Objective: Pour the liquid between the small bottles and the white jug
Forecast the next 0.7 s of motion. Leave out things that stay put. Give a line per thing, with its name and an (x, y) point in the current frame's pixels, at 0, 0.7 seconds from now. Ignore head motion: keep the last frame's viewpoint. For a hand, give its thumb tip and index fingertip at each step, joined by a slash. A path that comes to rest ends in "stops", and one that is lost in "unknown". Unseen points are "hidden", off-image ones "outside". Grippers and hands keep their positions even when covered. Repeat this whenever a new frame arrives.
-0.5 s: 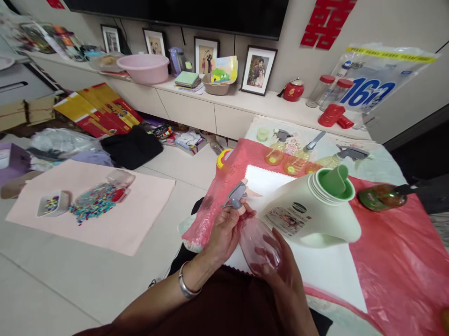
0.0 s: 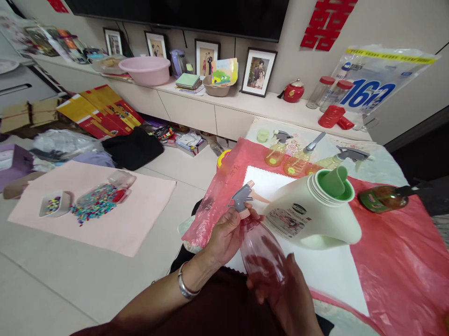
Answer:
left hand: (241, 213)/(251, 209) (236, 208)/(238, 212)

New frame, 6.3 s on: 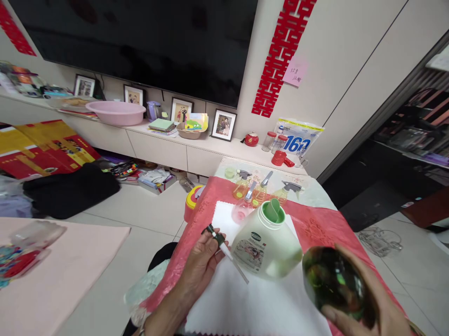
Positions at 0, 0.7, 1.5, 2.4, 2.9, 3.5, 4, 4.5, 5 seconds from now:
dark green bottle: hidden (305, 211) (316, 197) (318, 186) (314, 193) (293, 315) (259, 298) (248, 293) (244, 301)
black pump head with tube: (216, 236) (221, 249) (220, 249) (221, 249) (220, 248) (201, 234) (211, 242) (226, 258) (225, 259)
left hand: (217, 237)/(217, 231) (223, 252)/(224, 245) (222, 253)/(223, 245) (223, 253)/(223, 245) (222, 253)/(223, 246) (204, 236)/(202, 233) (213, 248)/(212, 236) (233, 273)/(230, 258) (232, 274)/(231, 257)

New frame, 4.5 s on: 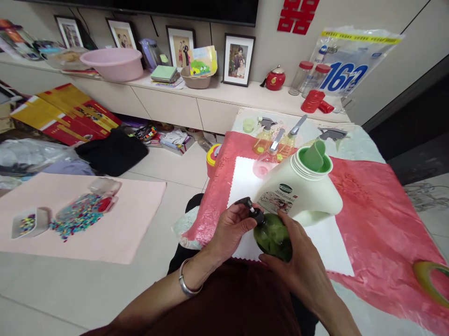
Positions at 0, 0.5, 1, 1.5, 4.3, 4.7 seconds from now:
dark green bottle: (274, 237) (270, 242) (271, 243) (272, 246) (403, 196) (315, 165)
black pump head with tube: (251, 208) (251, 209) (256, 208) (260, 212) outside (325, 152)
left hand: (259, 222)/(255, 208) (258, 223)/(256, 208) (259, 222)/(262, 208) (261, 227)/(266, 211) (239, 193)/(242, 186) (243, 198)/(247, 193)
right hand: (266, 248)/(278, 212) (262, 254)/(273, 215) (261, 255)/(274, 217) (263, 263)/(274, 219) (396, 208)/(412, 183) (306, 169)/(317, 159)

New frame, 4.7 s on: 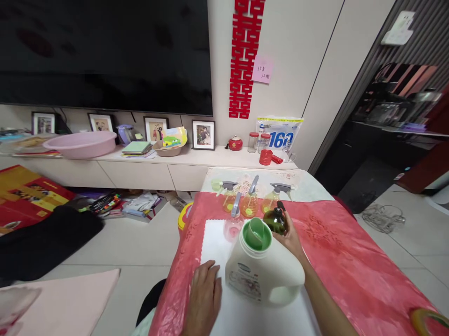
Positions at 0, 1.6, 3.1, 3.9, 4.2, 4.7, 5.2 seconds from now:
dark green bottle: (276, 221) (267, 221) stops
white jug with green spout: (262, 265) (262, 265) (262, 265) (278, 264) (295, 261) (291, 262) (291, 262)
left hand: (216, 278)/(220, 268) (211, 285)/(221, 274) (208, 279)/(211, 267) (241, 303)/(236, 260) (259, 304)/(259, 252) (222, 287)/(224, 274) (232, 295)/(236, 324)
right hand: (272, 224)/(280, 209) (294, 284)/(297, 274) (321, 291)/(312, 280) (295, 275)/(294, 254) (315, 267)/(312, 247) unknown

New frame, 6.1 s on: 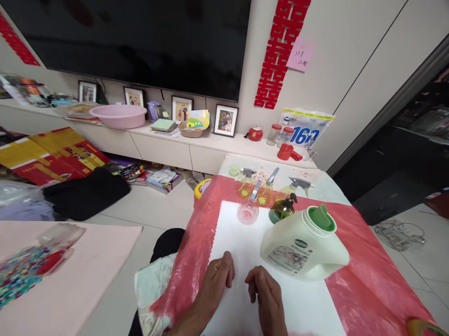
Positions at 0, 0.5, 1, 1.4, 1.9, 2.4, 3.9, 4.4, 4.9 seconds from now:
clear pink bottle: (248, 211) (248, 211) (248, 211) (248, 211) (248, 211) (248, 211) (244, 276) (243, 310) (247, 287)
grey and peach spray head: (255, 190) (255, 190) (255, 190) (255, 190) (255, 190) (255, 190) (234, 224) (233, 250) (233, 235)
left hand: (229, 249)/(228, 284) (231, 261)/(233, 294) (231, 268)/(233, 303) (235, 260)/(232, 293) (237, 259)/(233, 290) (239, 260)/(235, 291) (254, 296)/(238, 245) (243, 270)/(250, 257) (247, 250)/(246, 242)
right hand: (257, 268)/(246, 285) (285, 284)/(262, 296) (286, 282)/(267, 310) (278, 276)/(265, 307) (276, 269)/(263, 303) (274, 270)/(264, 301) (237, 291)/(258, 253) (262, 333)/(241, 276) (247, 311)/(254, 261)

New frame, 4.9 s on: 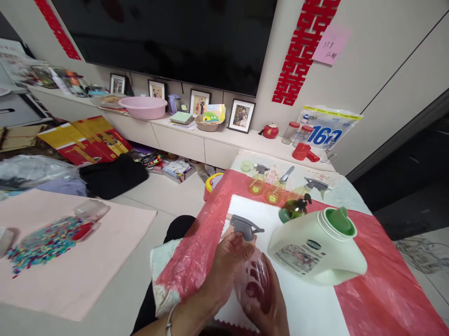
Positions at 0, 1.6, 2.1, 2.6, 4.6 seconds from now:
clear pink bottle: (253, 280) (263, 298) (260, 270) (258, 247) (256, 246)
grey and peach spray head: (244, 228) (245, 203) stops
left hand: (257, 243)/(256, 236) (245, 204)/(243, 208) (266, 293)/(263, 247) (264, 266)/(255, 228) (265, 267)/(251, 229)
right hand: (252, 301)/(262, 256) (266, 305)/(257, 280) (261, 295)/(268, 254) unknown

